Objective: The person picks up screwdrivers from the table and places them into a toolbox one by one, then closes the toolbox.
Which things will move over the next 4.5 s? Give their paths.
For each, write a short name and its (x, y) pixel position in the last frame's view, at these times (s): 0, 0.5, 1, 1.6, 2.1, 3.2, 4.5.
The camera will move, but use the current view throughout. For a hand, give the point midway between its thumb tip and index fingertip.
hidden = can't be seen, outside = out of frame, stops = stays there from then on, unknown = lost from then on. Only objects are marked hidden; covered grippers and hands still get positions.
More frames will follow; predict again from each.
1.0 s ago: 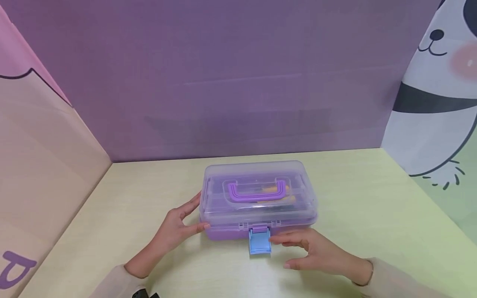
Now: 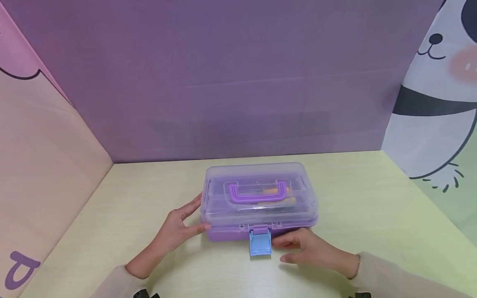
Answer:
light blue toolbox latch: (260, 244) (260, 246) (262, 246) (262, 242) (262, 238) (261, 230) (260, 233)
right hand: (269, 249) (265, 248) (264, 252) (267, 246) (263, 239) (264, 230) (263, 233)

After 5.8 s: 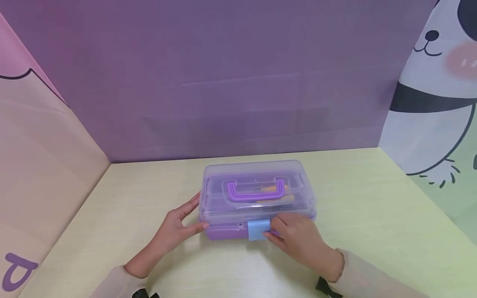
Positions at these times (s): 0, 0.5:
right hand: (261, 228) (259, 215)

